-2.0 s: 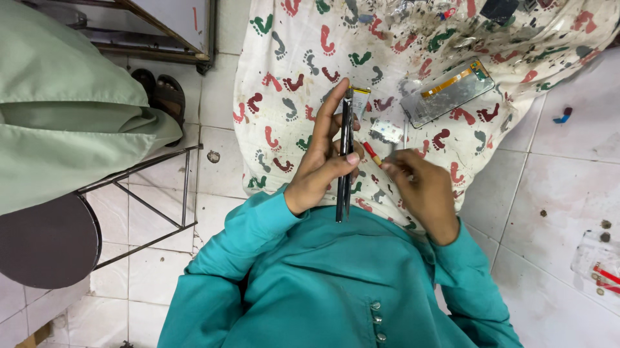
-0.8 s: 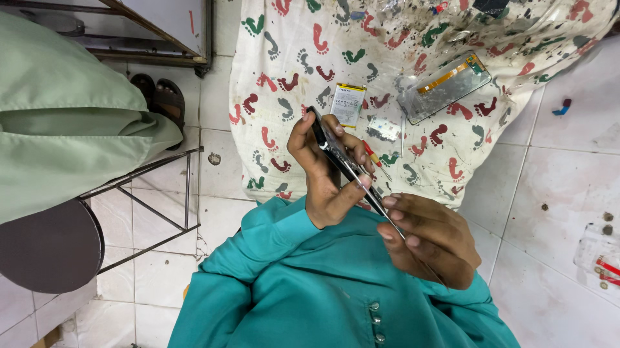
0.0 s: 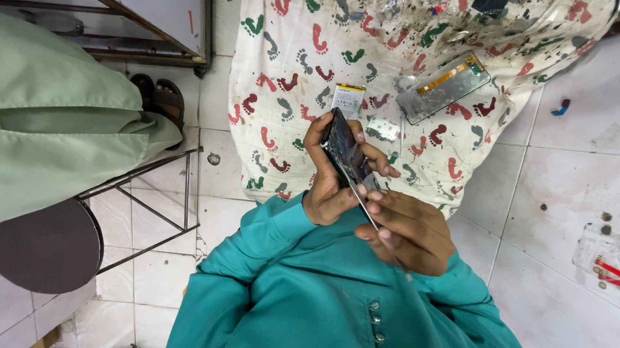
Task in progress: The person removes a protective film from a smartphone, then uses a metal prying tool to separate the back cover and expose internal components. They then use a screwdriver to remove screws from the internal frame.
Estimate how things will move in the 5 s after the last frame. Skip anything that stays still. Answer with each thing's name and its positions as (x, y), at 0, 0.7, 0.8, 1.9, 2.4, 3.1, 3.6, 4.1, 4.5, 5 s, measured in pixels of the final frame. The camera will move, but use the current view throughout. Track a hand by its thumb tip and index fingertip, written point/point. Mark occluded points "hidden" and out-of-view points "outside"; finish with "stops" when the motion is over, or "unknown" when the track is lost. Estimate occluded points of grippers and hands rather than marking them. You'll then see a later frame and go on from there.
black smartphone body: (347, 160) (348, 165) (349, 167) (351, 174) (355, 178) (354, 180) (356, 181) (341, 172) stops
phone back cover: (352, 157) (354, 163) (355, 164) (357, 170) (361, 174) (361, 175) (362, 176) (351, 164) (351, 165) (356, 171)
flat metal prying tool: (378, 228) (379, 221) (379, 219) (382, 228) (397, 229) (403, 219) (407, 217) (391, 232) (381, 225) (384, 231)
left hand: (365, 190)/(326, 117) (371, 200)/(330, 133) (373, 201)/(333, 133) (374, 212)/(331, 148) (375, 210)/(333, 149) (374, 209)/(333, 147) (374, 209)/(334, 149) (368, 190)/(323, 131) (371, 195)/(324, 137) (385, 203)/(334, 154)
right hand: (355, 231)/(379, 229) (364, 222)/(380, 218) (365, 221)/(381, 217) (366, 227)/(382, 225) (380, 229)/(395, 221) (388, 227)/(407, 217) (398, 222)/(410, 210) (381, 244)/(402, 233) (370, 229)/(386, 225) (368, 225)/(378, 224)

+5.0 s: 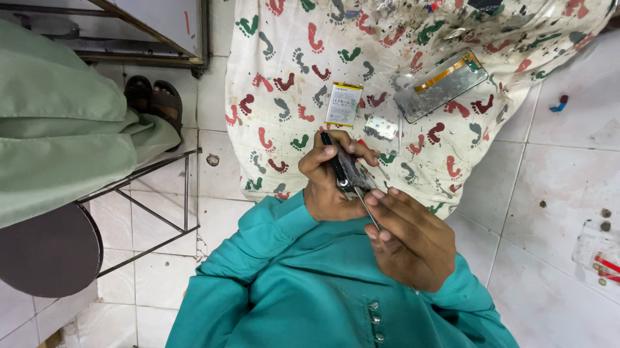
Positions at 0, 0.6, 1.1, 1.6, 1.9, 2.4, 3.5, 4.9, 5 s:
black smartphone body: (342, 170) (342, 172) (346, 174) (347, 175) (349, 177) (351, 175) (346, 179) (320, 159) (320, 159)
phone back cover: (354, 169) (353, 168) (355, 170) (357, 174) (359, 172) (360, 171) (356, 168) (328, 148) (328, 148)
flat metal prying tool: (382, 230) (402, 223) (416, 217) (385, 227) (407, 221) (398, 221) (406, 200) (405, 226) (407, 226)
left hand: (383, 202)/(331, 153) (374, 199)/(332, 150) (374, 195)/(334, 151) (381, 206)/(339, 158) (379, 198)/(340, 159) (382, 206)/(341, 153) (372, 192)/(335, 164) (331, 156)/(274, 109) (330, 152)/(273, 108)
right hand: (366, 224)/(375, 222) (383, 224)/(403, 216) (401, 210)/(421, 205) (366, 214)/(378, 212) (385, 217)/(404, 207) (377, 210)/(397, 211) (388, 195)/(410, 200) (383, 212)/(401, 217) (384, 211)/(404, 218)

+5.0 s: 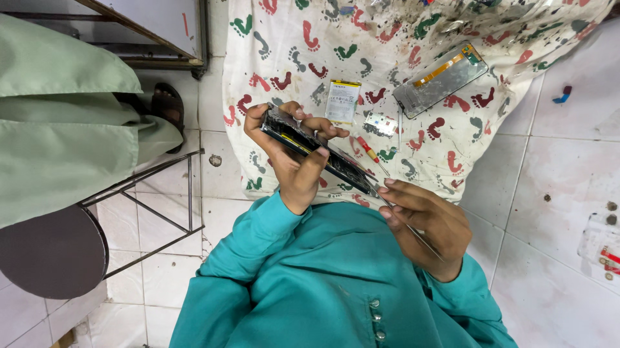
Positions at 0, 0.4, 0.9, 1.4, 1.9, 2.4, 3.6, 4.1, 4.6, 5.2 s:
black smartphone body: (316, 157) (313, 155) (309, 159) (310, 158) (319, 162) (332, 168) (334, 175) (333, 175) (334, 176) (347, 180)
phone back cover: (324, 145) (323, 145) (319, 147) (325, 143) (331, 150) (340, 156) (344, 153) (344, 152) (345, 154) (357, 162)
flat metal prying tool: (405, 222) (408, 215) (409, 202) (424, 182) (419, 194) (409, 227) (421, 196) (421, 193) (416, 194) (416, 213)
left hand: (325, 149)/(267, 106) (325, 152)/(265, 108) (320, 159)/(262, 108) (322, 164)/(274, 107) (332, 163)/(279, 107) (347, 168)/(295, 118) (348, 184)/(294, 123) (348, 188)/(296, 126) (349, 190)/(299, 128) (365, 193)/(318, 133)
right hand: (382, 208)/(401, 214) (386, 200)/(405, 211) (385, 194)/(401, 201) (407, 178)/(419, 181) (407, 187)/(422, 193) (378, 207)/(395, 208) (392, 187)/(407, 190) (392, 185)/(407, 187) (390, 190)/(400, 187) (379, 203)/(399, 196)

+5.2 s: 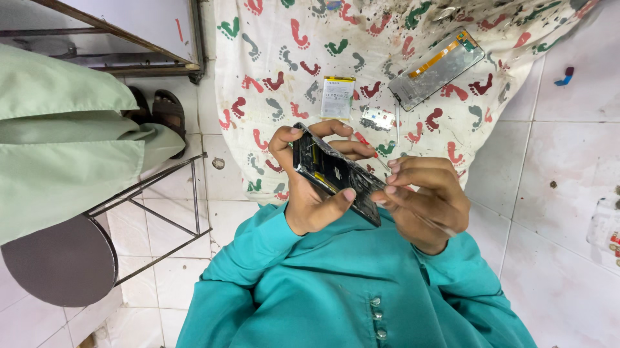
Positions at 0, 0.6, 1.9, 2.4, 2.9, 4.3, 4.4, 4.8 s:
black smartphone body: (334, 178) (334, 181) (340, 184) (341, 186) (336, 187) (309, 175) (309, 177) (307, 182)
phone back cover: (344, 159) (352, 160) (361, 167) (363, 168) (367, 172) (410, 158) (407, 159) (404, 155)
flat metal prying tool: (407, 208) (416, 184) (420, 201) (418, 204) (417, 201) (452, 147) (448, 148) (448, 142)
left hand: (354, 190)/(302, 132) (354, 194)/(306, 134) (356, 199)/(321, 147) (357, 205)/(322, 144) (345, 207)/(321, 138) (285, 190)/(289, 102) (285, 194)/(286, 105) (292, 209)/(265, 126)
right hand: (369, 200)/(388, 191) (390, 178)/(411, 176) (390, 194)/(411, 190) (389, 196)/(415, 193) (384, 194)/(409, 192) (458, 142)/(471, 148) (453, 142)/(467, 143) (450, 136)/(465, 142)

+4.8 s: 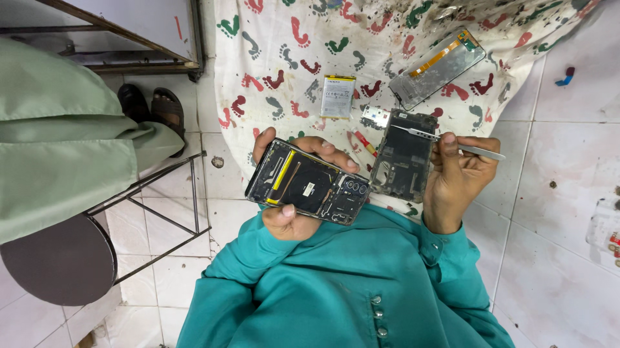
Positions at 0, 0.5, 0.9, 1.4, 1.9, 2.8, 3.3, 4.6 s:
black smartphone body: (307, 183) (291, 170) (291, 166) (284, 162) (269, 151) (307, 153) (320, 156) (294, 112)
phone back cover: (404, 156) (374, 155) (374, 155) (396, 138) (339, 131) (299, 113) (281, 104) (281, 104)
flat metal prying tool: (449, 143) (471, 155) (389, 190) stops
red-handled screwdriver: (367, 144) (367, 144) (367, 144) (367, 144) (395, 152) (444, 165) (378, 196) (354, 128)
left hand: (292, 209)/(265, 126) (268, 192)/(254, 113) (268, 184)/(257, 101) (256, 176)/(249, 104) (233, 156)/(239, 81) (272, 136)/(305, 74) (285, 131)/(327, 81) (270, 84)/(314, 63)
right hand: (450, 137)/(465, 143) (485, 149)/(483, 144) (397, 168)/(395, 162) (395, 149)/(394, 133) (363, 142)/(355, 122) (429, 176)/(487, 147) (363, 199)/(422, 190) (379, 101)/(384, 73)

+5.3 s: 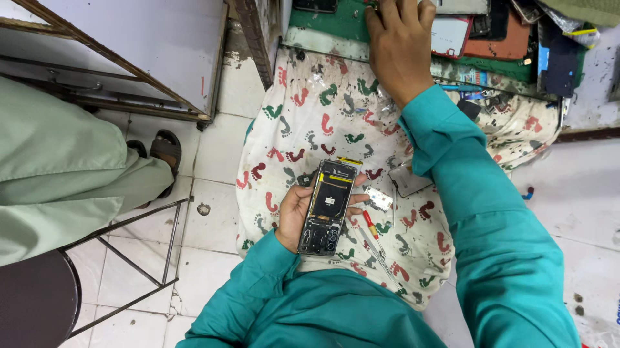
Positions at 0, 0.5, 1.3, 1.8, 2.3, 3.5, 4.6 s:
black smartphone body: (326, 208) (313, 221) (299, 270) (333, 250) (354, 269) stops
yellow-green screwdriver: hidden (342, 42) (305, 101) outside (385, 332) (382, 347) (392, 346)
left hand: (309, 186)/(353, 172) (298, 198)/(335, 184) (277, 246)/(312, 225) (310, 223)/(351, 205) (322, 241)/(379, 236) (337, 250)/(378, 242) (341, 257)/(361, 222)
right hand: (383, 31)/(374, 12) (339, 80)/(333, 69) (314, 92)/(315, 74) outside (360, 319)/(418, 341) (358, 326)/outside (388, 344)/(380, 325)

